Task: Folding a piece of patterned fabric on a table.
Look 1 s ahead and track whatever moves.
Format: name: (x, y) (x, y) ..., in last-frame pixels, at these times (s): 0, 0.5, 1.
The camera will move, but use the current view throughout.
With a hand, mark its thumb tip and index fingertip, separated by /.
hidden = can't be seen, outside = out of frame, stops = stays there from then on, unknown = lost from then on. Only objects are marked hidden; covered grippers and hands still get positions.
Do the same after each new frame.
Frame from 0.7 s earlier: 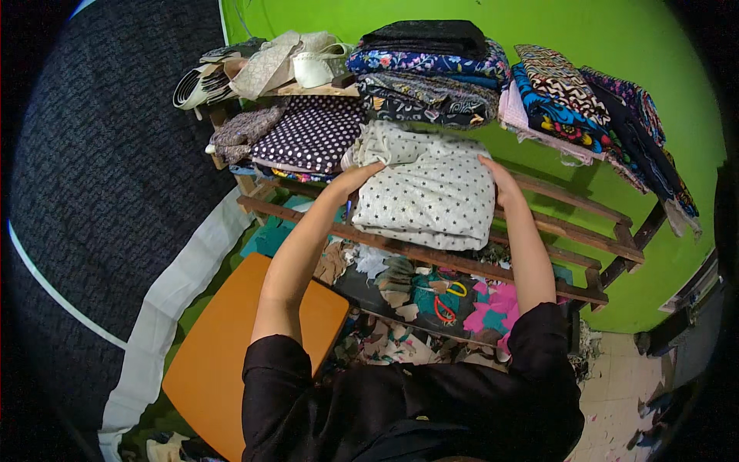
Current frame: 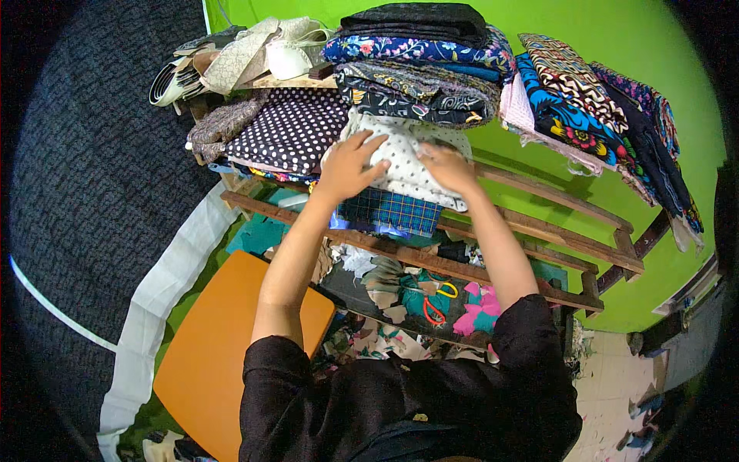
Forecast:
left hand: (385, 163)/(381, 137) (360, 226)/(356, 202) (274, 383)/(271, 383)
right hand: (418, 157)/(424, 145) (402, 219)/(412, 190) (306, 352)/(298, 337)

